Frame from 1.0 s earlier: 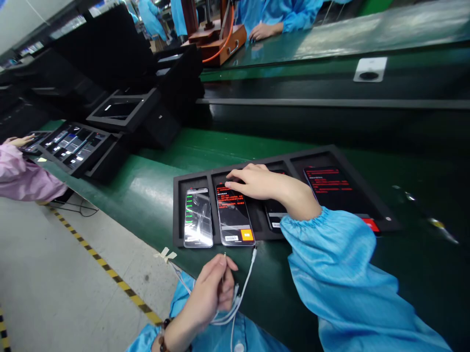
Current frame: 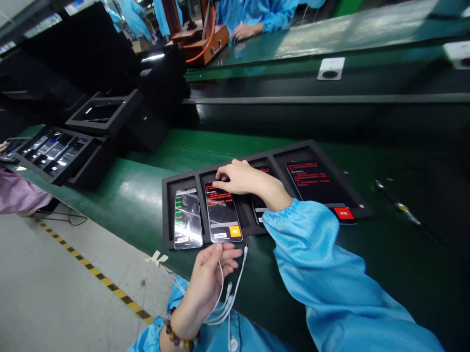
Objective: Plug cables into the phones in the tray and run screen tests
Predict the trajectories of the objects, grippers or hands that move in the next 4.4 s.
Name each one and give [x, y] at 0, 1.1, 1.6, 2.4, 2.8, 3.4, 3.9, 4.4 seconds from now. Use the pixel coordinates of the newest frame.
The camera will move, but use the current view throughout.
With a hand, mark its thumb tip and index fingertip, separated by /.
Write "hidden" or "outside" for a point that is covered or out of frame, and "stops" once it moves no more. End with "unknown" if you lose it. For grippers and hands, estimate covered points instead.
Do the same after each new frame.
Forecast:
white single-plug cable: [222, 282] [223, 280] [222, 279] [224, 280] [223, 280] [203, 277] [203, 276] [209, 303]
black foam four-slot tray: [253, 196] [253, 196] [253, 196] [253, 196] [250, 195] [241, 196] [243, 200] [243, 200]
left hand: [226, 243]/[232, 246] [228, 249]/[235, 255] [221, 257]/[221, 266] [219, 258]/[215, 237] [219, 257]/[213, 235] [210, 249]/[198, 225] [207, 243]/[204, 249] [224, 243]/[219, 264]
right hand: [213, 184]/[217, 182] [224, 189]/[221, 178] [221, 191]/[218, 179] [255, 165]/[250, 163] [255, 164]/[251, 164] [253, 168]/[251, 168] [253, 173]/[253, 173] [252, 175]/[253, 172]

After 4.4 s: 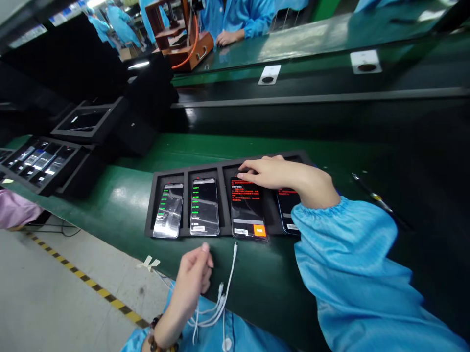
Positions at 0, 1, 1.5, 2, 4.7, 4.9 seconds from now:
white single-plug cable: [198, 303] [238, 261] hidden hidden [234, 269] [229, 281]
left hand: [211, 242]/[210, 264] [248, 247]/[246, 242] unknown

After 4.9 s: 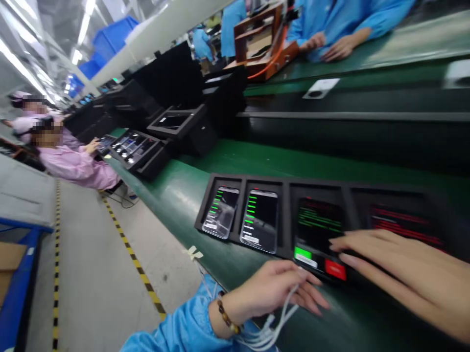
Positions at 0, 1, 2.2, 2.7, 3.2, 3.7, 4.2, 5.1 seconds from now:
white single-plug cable: [285, 308] outside outside outside outside [326, 300] [386, 335] outside
left hand: [313, 274]/[319, 289] [352, 291]/[331, 316] outside/[468, 334] outside/[459, 326] outside/[465, 329] [326, 299]/[327, 294] outside [430, 316]/[467, 334]
right hand: [347, 262]/[329, 259] [442, 209]/[423, 210] [428, 192]/[400, 205] [417, 254]/[417, 188] [413, 250]/[418, 187] [411, 239]/[417, 190] [413, 247]/[415, 191] [390, 268]/[391, 191]

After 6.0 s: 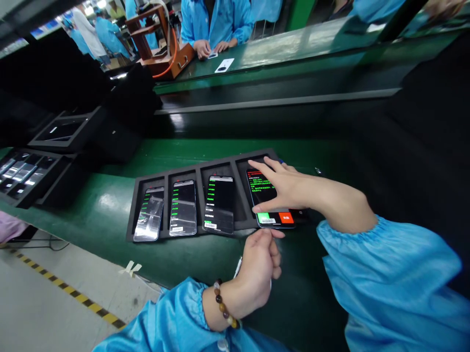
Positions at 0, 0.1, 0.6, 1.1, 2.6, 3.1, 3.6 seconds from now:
white single-plug cable: [270, 285] [271, 285] [190, 316] [172, 311] [118, 242] [132, 243] [132, 243]
left hand: [269, 230]/[279, 236] [271, 230]/[278, 238] [206, 231]/[215, 234] [171, 226]/[180, 217] [96, 209]/[101, 210] [120, 261]/[125, 259] unknown
right hand: [253, 209]/[251, 161] [250, 200]/[254, 159] [264, 182]/[256, 170] [218, 209]/[218, 198] [220, 199]/[218, 181] [226, 213]/[217, 197] [218, 222]/[211, 208]

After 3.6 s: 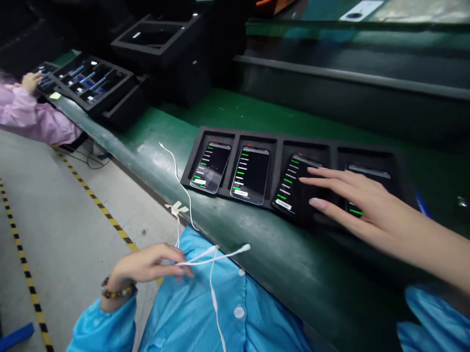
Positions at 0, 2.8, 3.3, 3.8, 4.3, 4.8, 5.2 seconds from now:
white multi-head cable: hidden [43, 251] [64, 246] [48, 255] [239, 239] [236, 244] [236, 256]

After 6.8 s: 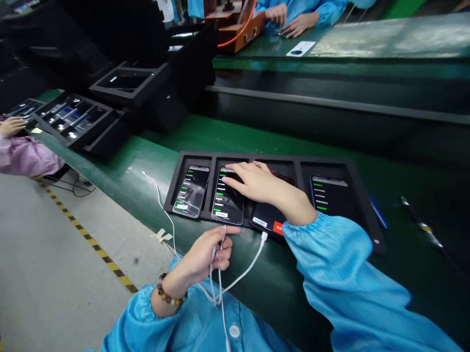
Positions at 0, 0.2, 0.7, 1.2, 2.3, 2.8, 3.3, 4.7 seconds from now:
white multi-head cable: [220, 288] [223, 287] [222, 287] [220, 287] [213, 287] [210, 285] [210, 286] [215, 278]
left hand: [233, 230]/[236, 235] [233, 227]/[236, 232] [233, 226]/[230, 231] [231, 223]/[228, 229] [179, 220]/[190, 218] [183, 218]/[194, 220] [185, 217]/[193, 223] [170, 216]/[171, 216]
right hand: [224, 179]/[225, 168] [224, 178]/[225, 168] [225, 175]/[226, 167] [221, 196]/[223, 166] [191, 189]/[192, 167] [188, 201]/[188, 170] [180, 197]/[187, 172] [284, 193]/[280, 180]

